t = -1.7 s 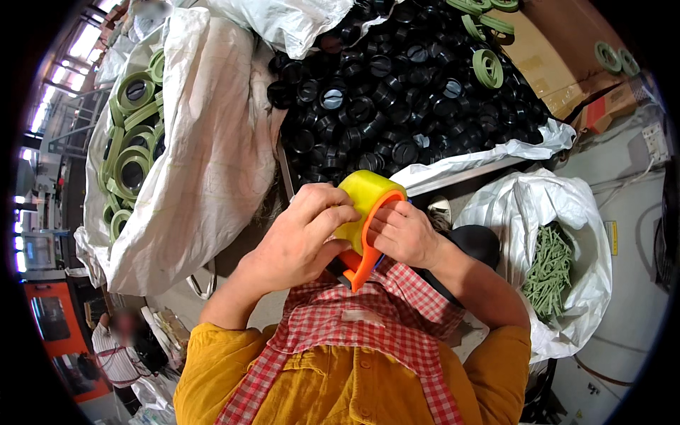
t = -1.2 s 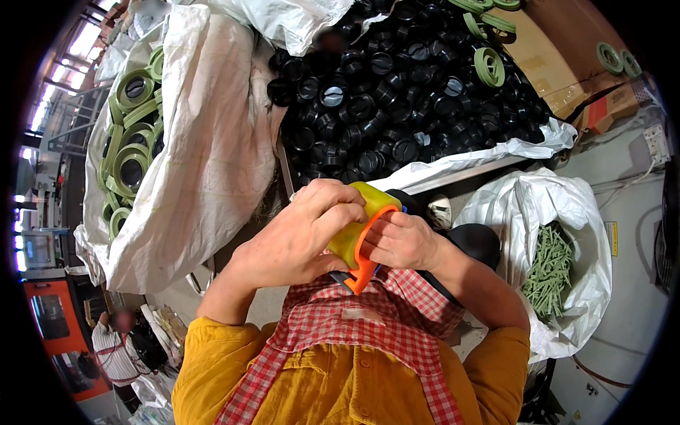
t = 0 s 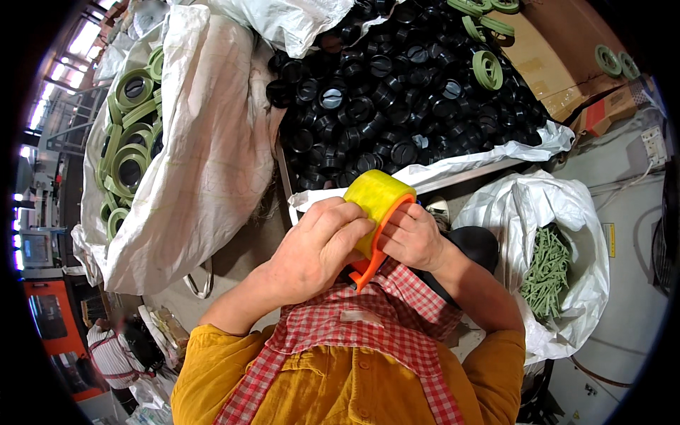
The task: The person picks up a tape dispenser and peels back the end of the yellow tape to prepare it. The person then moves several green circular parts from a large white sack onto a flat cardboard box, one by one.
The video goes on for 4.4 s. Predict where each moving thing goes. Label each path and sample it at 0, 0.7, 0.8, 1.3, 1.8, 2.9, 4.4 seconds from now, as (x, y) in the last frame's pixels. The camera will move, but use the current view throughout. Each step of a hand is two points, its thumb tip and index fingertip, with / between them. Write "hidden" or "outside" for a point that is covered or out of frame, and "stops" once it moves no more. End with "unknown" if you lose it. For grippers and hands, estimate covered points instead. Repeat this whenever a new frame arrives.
orange tape dispenser with yellow tape roll: (372, 223) (388, 212) (390, 212) (391, 214) (400, 209) (381, 225) (385, 228)
left hand: (355, 254)/(370, 221) (365, 250)/(385, 217) (366, 250)/(387, 216) (380, 267)/(388, 217) (378, 256)/(384, 223) (372, 199)/(372, 164) (364, 231)/(363, 222)
right hand: (381, 243)/(371, 233) (395, 228)/(391, 217) (395, 226)/(391, 213) (390, 227)/(387, 207) (385, 227)/(391, 195) (386, 236)/(376, 217) (389, 237)/(381, 219)

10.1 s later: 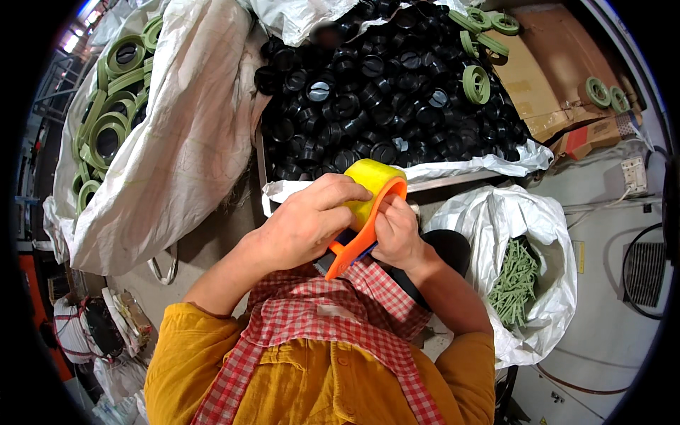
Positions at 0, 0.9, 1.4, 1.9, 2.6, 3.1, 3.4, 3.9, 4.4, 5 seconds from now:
left hand: (347, 230)/(351, 222) (345, 231)/(354, 223) (347, 235)/(358, 225) (342, 241)/(348, 232) (347, 226)/(349, 212) (349, 170)/(364, 163) (343, 164)/(358, 159) (344, 218)/(347, 203) (342, 214)/(345, 202) (342, 216)/(351, 207)
right hand: (371, 226)/(367, 218) (372, 228)/(369, 219) (370, 226)/(366, 216) (371, 225)/(367, 215) (370, 225)/(366, 209) (349, 252)/(351, 213) (364, 241)/(354, 216) (364, 240)/(355, 214) (369, 237)/(362, 215) (368, 232)/(363, 213)

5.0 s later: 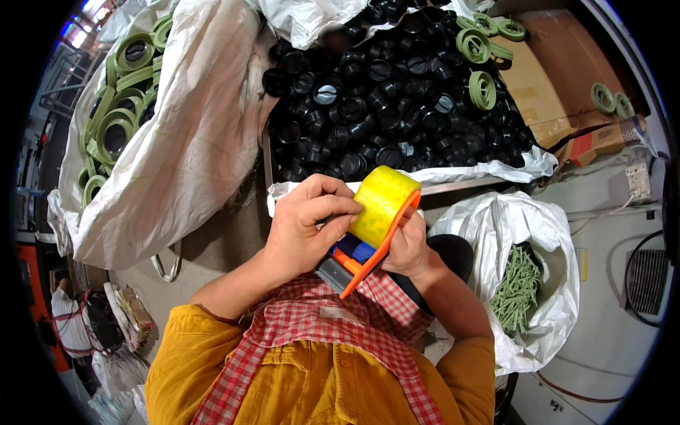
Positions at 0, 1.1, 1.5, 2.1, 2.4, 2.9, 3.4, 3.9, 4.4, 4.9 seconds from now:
left hand: (346, 218)/(356, 209) (348, 222)/(358, 213) (351, 235)/(363, 218) (356, 228)/(365, 185) (350, 236)/(371, 195) (355, 238)/(370, 215) (365, 238)/(371, 226) (363, 242)/(366, 235) (361, 240)/(365, 235) (357, 240)/(366, 235)

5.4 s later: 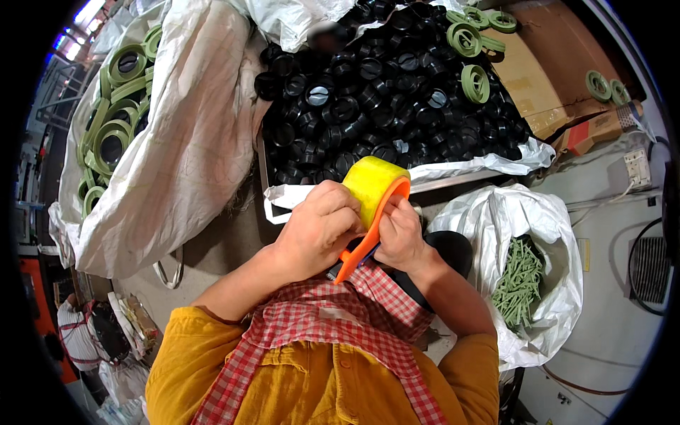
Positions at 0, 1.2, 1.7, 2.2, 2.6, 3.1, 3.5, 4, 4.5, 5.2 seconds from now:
left hand: (353, 234)/(353, 224) (355, 234)/(351, 228) (355, 231)/(354, 226) (358, 230)/(353, 221) stops

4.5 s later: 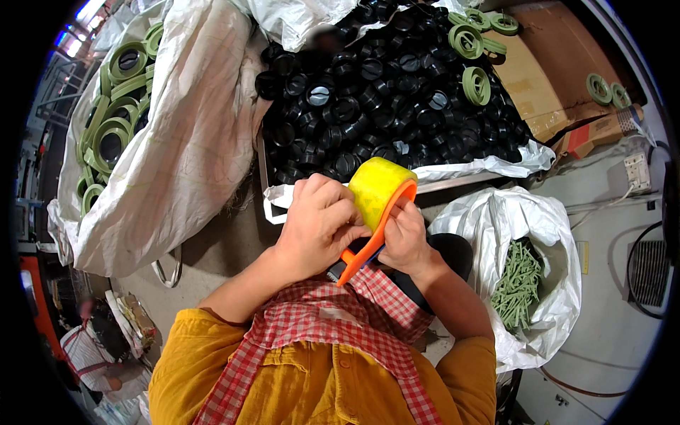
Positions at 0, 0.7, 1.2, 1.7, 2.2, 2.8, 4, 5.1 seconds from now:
orange tape dispenser with yellow tape roll: (373, 215) (372, 215) (375, 218) (373, 223) (376, 223) (374, 221) (377, 221) (364, 229)
left hand: (362, 236)/(350, 221) (362, 232)/(350, 216) (365, 242)/(365, 222) (362, 239)/(375, 219) (365, 241)/(380, 223) (359, 245)/(360, 237) (367, 243)/(359, 231) (338, 220)/(340, 201)
right hand: (378, 230)/(373, 218) (377, 230)/(374, 217) (374, 228)/(372, 218) (373, 234)/(371, 227) (374, 233)/(373, 226) (376, 233)/(377, 226) (377, 232)/(378, 224) (371, 241)/(371, 234)

